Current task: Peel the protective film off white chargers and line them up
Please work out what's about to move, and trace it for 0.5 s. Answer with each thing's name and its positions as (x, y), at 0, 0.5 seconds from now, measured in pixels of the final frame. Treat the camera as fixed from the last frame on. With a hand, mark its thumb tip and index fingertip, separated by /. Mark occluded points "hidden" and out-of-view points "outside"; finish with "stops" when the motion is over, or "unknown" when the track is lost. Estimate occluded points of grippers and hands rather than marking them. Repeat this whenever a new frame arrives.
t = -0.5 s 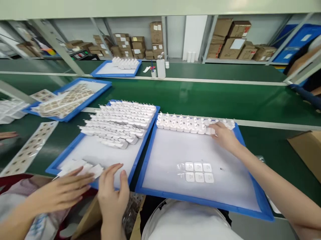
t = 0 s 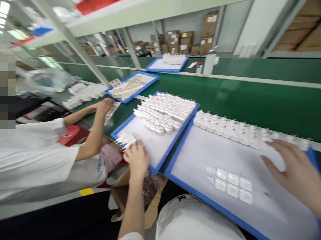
white charger: (132, 143) (209, 176)
left hand: (145, 151)/(144, 142) (199, 180)/(205, 171)
right hand: (261, 159)/(261, 147) (222, 175)/(218, 172)

